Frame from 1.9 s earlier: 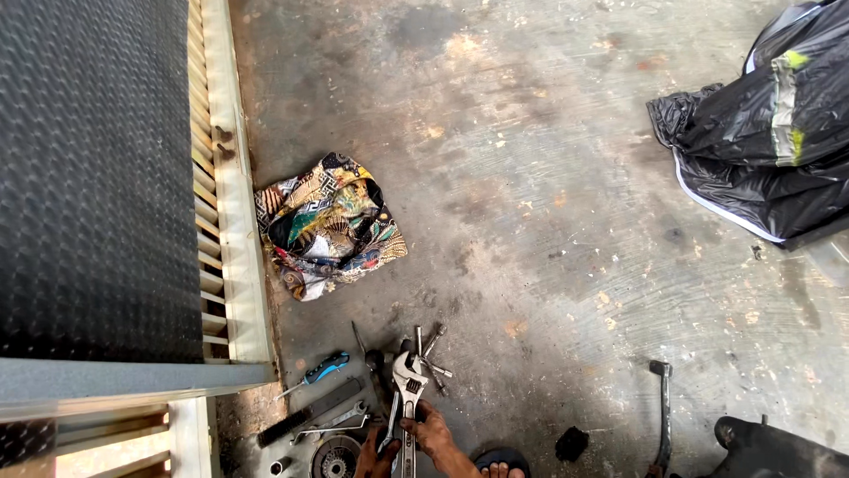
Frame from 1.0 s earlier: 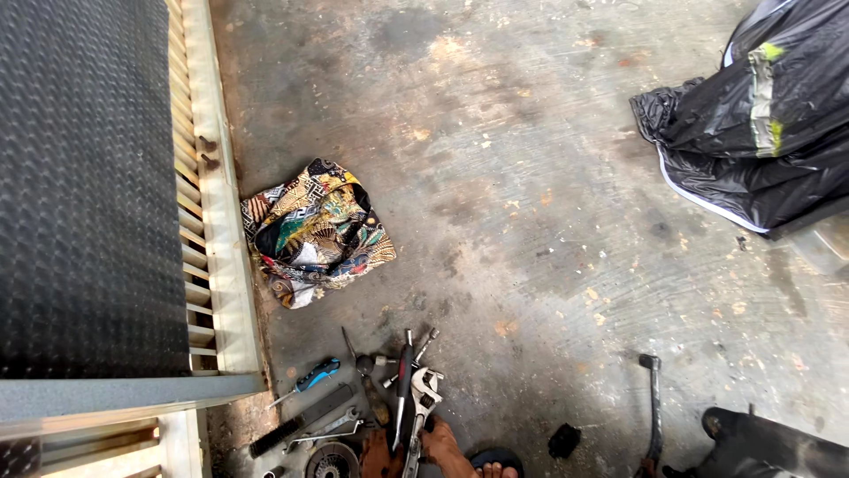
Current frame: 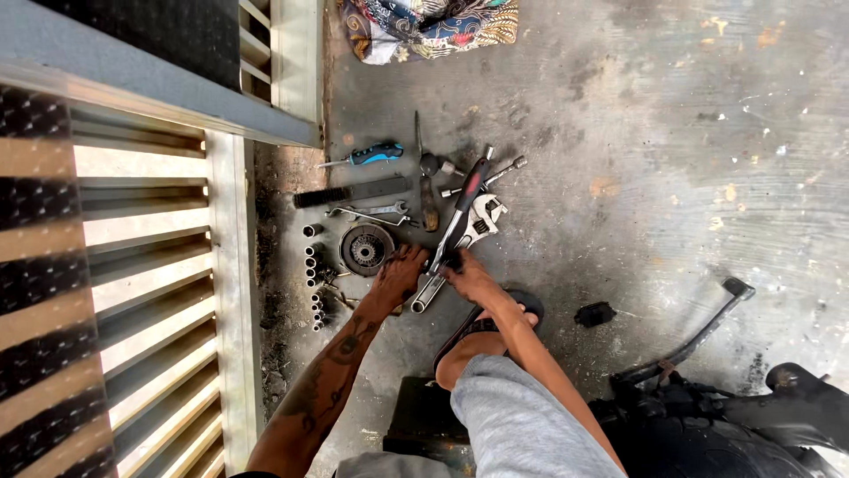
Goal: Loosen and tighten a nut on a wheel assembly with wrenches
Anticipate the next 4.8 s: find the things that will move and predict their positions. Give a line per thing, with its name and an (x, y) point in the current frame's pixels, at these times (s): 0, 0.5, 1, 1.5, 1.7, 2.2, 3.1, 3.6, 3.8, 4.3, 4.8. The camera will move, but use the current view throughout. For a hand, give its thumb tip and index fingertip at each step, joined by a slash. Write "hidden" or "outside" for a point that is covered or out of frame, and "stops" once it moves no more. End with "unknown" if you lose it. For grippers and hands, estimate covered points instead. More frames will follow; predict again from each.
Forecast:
ratchet wrench with red and black handle: (462, 210) (457, 203) (464, 191) (456, 186) (450, 187) (454, 197) (445, 203) stops
chrome socket: hidden hidden hidden hidden hidden (471, 252) (535, 283) (505, 281) (499, 278) (491, 263) (485, 272)
left hand: (421, 267)/(423, 262) (436, 275)/(441, 260) (450, 263)/(457, 244) (441, 256)/(443, 241) (434, 261)/(431, 246) (485, 256)/(472, 240) (536, 273)/(521, 261) (509, 276)/(493, 265) (494, 268)/(480, 259) (486, 254)/(483, 259) (486, 256)/(477, 257)
right hand: (441, 265)/(459, 252) (434, 256)/(456, 260) (462, 241)/(471, 247) (447, 234)/(452, 243) (443, 246)/(449, 252) (483, 255)/(479, 259) (521, 290)/(530, 277) (496, 289)/(505, 273) (487, 284)/(497, 267) (488, 265)/(498, 254) (475, 273)/(482, 256)

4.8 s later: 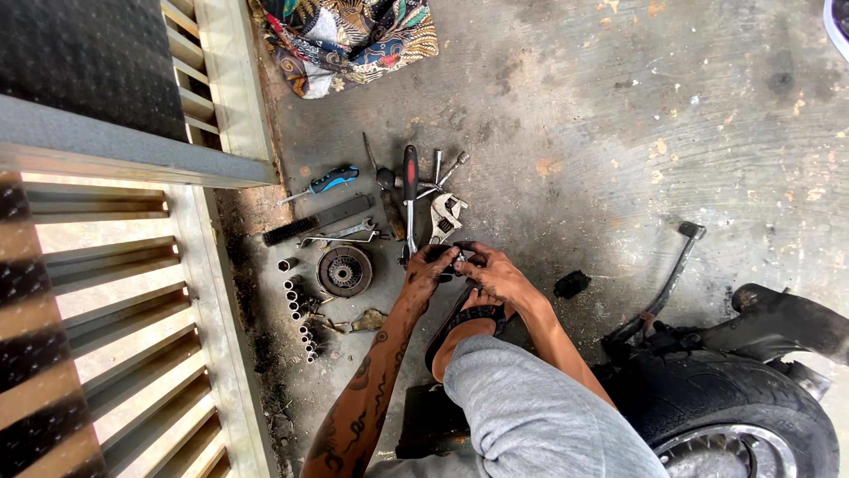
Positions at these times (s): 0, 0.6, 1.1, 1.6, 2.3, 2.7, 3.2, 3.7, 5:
chrome socket: (462, 260) (478, 257) (530, 243) (767, 369) outside outside outside outside outside
scooter wheel with black tire and silver rim: (723, 436) (723, 436) (723, 436) (723, 436) (723, 436) (723, 436) (723, 436) outside (688, 476)
left hand: (458, 245)/(452, 249) (467, 249)/(467, 250) (519, 217)/(509, 220) (747, 314)/(713, 306) outside outside outside (817, 452)/(772, 387) outside/(690, 404)
right hand: (451, 261)/(455, 246) (468, 253)/(470, 247) (522, 253)/(529, 229) (758, 372)/(761, 345) outside outside outside outside outside

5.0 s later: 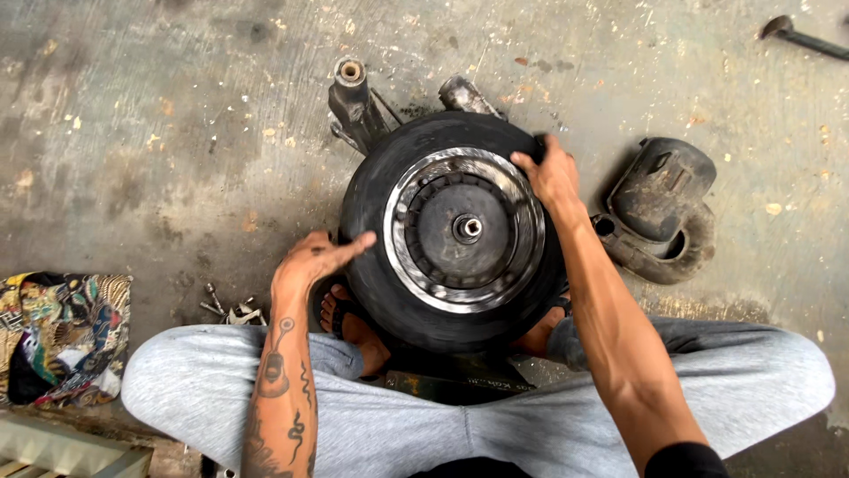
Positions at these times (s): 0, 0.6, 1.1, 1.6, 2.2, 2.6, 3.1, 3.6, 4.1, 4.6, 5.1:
left hand: (366, 245)/(330, 240) (372, 188)/(339, 189) (376, 190)/(344, 185) (372, 190)/(342, 180) (375, 183)/(348, 181) (374, 179)/(350, 180) (365, 190)/(346, 196) (367, 182)/(348, 195) (399, 193)/(387, 161) (466, 253)/(471, 214) (460, 234)/(465, 216)
right hand: (511, 159)/(534, 143) (557, 220)/(579, 234) (560, 215)/(579, 227) (560, 205)/(579, 216) (555, 210)/(574, 221) (556, 211)/(575, 222) (554, 204)/(572, 204) (540, 212)/(565, 225) (546, 211)/(569, 219) (480, 237)/(472, 215) (468, 237)/(477, 215)

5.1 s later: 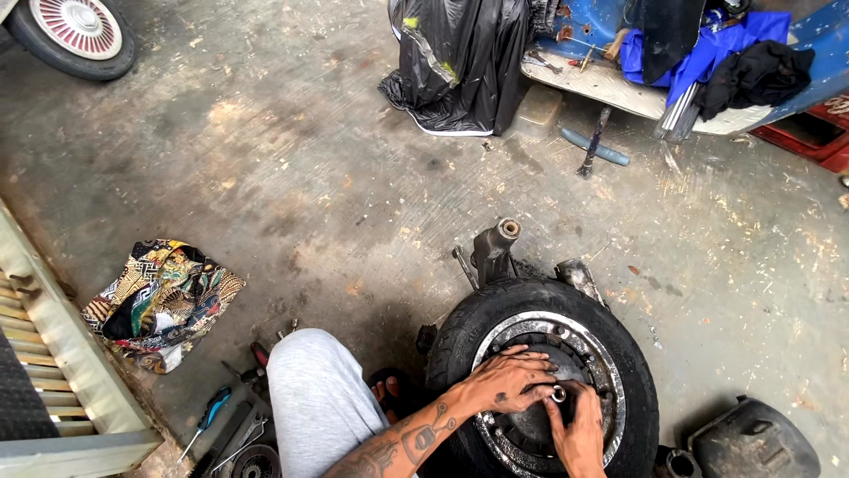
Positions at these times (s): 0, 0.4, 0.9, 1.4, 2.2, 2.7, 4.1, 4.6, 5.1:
left hand: (549, 394)/(556, 380) (548, 404)/(553, 378) (549, 403)/(552, 375) (550, 401)/(554, 376) (538, 399)/(559, 379) (545, 404)/(562, 375) (547, 408)/(561, 374) (510, 388)/(521, 362) (503, 384)/(511, 366)
right hand: (548, 401)/(565, 385) (544, 401)/(561, 385) (542, 399)/(559, 385) (544, 398)/(562, 383) (549, 401)/(570, 387) (550, 400)/(567, 379) (543, 396)/(564, 387) (517, 384)/(526, 379) (512, 381)/(519, 379)

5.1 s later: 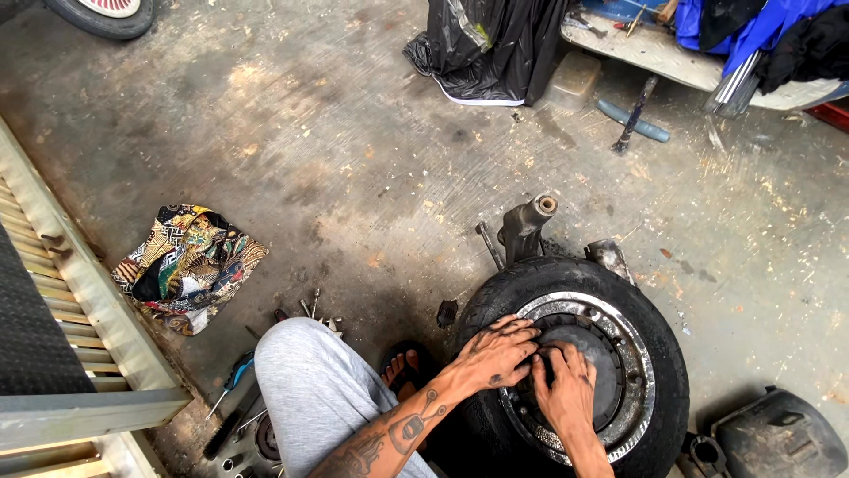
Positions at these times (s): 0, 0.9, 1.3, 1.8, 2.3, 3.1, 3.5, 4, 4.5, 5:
chrome socket: hidden hidden hidden hidden hidden (623, 375) (586, 375) stops
left hand: (529, 364)/(537, 346) (528, 364)/(534, 347) (528, 364)/(531, 350) (528, 364)/(532, 350) (541, 375)/(547, 347) (580, 392)/(586, 351) (575, 390)/(587, 351) (569, 386)/(587, 352) (578, 389)/(593, 357) (570, 386)/(585, 356)
right hand: (537, 360)/(544, 359) (534, 361)/(539, 359) (534, 363)/(539, 360) (534, 365)/(539, 361) (548, 363)/(560, 362) (607, 380)/(621, 367) (574, 386)/(597, 381) (572, 386)/(595, 379) (575, 384)/(599, 377) (572, 372)/(597, 361)

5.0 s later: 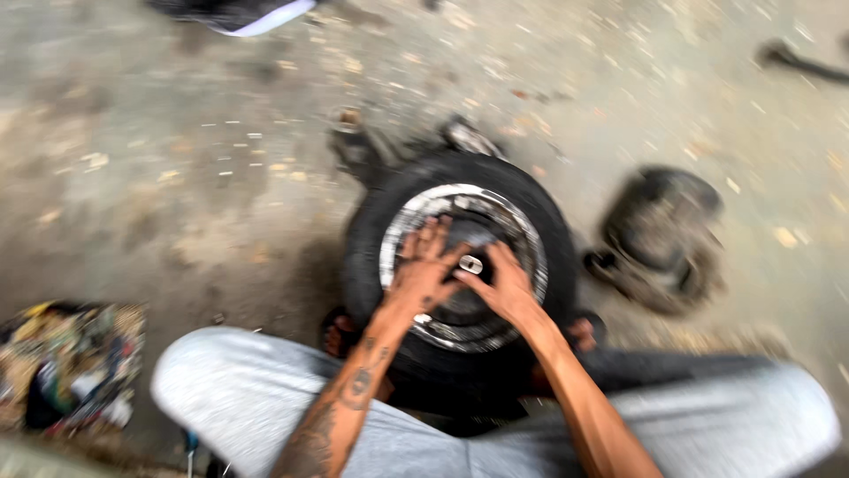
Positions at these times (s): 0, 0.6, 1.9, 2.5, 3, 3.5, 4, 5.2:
chrome socket: (471, 266) (478, 265) (478, 265) (476, 267) (475, 267) (485, 253) (477, 264) (475, 267)
left hand: (465, 284)/(467, 248) (448, 288)/(450, 255) (457, 285)/(453, 254) stops
right hand: (456, 274)/(476, 249) (460, 266)/(478, 254) (469, 280)/(478, 262) (470, 284)/(482, 264) (469, 284)/(481, 261) (475, 264)/(485, 253) (472, 278)/(482, 261) (471, 285)/(487, 263)

